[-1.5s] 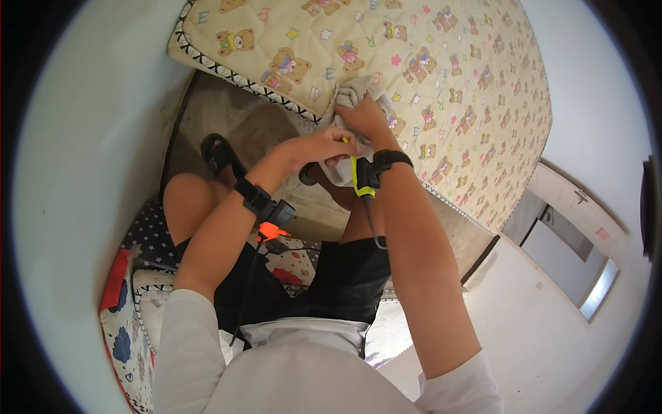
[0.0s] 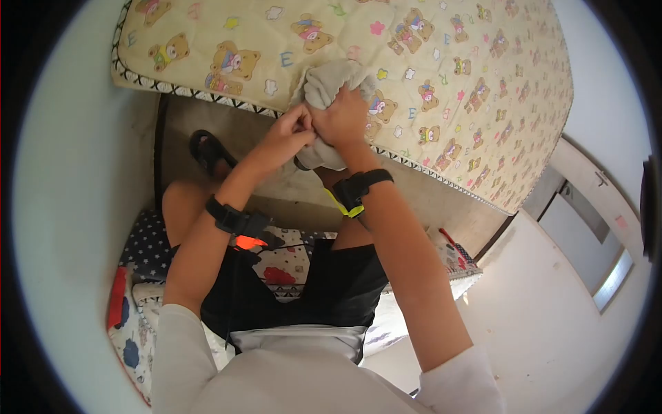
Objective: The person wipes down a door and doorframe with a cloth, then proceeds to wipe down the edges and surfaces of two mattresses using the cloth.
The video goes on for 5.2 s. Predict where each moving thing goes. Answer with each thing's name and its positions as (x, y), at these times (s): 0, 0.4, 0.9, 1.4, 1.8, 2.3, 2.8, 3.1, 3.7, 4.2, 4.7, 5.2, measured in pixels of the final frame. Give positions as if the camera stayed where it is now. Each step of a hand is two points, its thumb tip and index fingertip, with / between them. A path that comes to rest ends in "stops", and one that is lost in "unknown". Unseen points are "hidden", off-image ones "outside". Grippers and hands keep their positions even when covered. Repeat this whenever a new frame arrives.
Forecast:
light grey cloth: (331, 101) (347, 167) (518, 259) (586, 365) hidden (519, 367) (521, 348) (533, 342) (546, 312) (550, 291) (563, 282) (575, 250)
left hand: (310, 139)/(305, 135) (320, 190)/(305, 144) (501, 269)/(501, 215) unknown
right hand: (306, 102)/(332, 85) (333, 157)/(357, 132) (565, 270)/(521, 239) (561, 353)/(562, 335) (534, 382)/(520, 374) (505, 374)/(505, 357) (512, 361)/(518, 348) (522, 371)/(530, 359) (530, 331)/(530, 325) (534, 292)/(533, 286) (558, 301)/(562, 295) (567, 265)/(568, 260)

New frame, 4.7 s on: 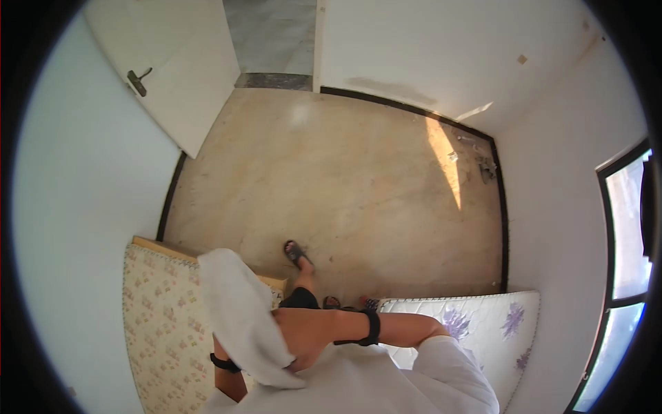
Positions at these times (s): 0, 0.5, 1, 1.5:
light grey cloth: (244, 315) (190, 188) (158, 135) (142, 108)
left hand: (240, 318)/(240, 305) (186, 206)/(186, 197) (139, 178)/(131, 171) (133, 99)/(128, 107)
right hand: (289, 372)/(265, 359) (219, 245)/(212, 239) (200, 95)/(195, 104) (161, 111)/(160, 121)

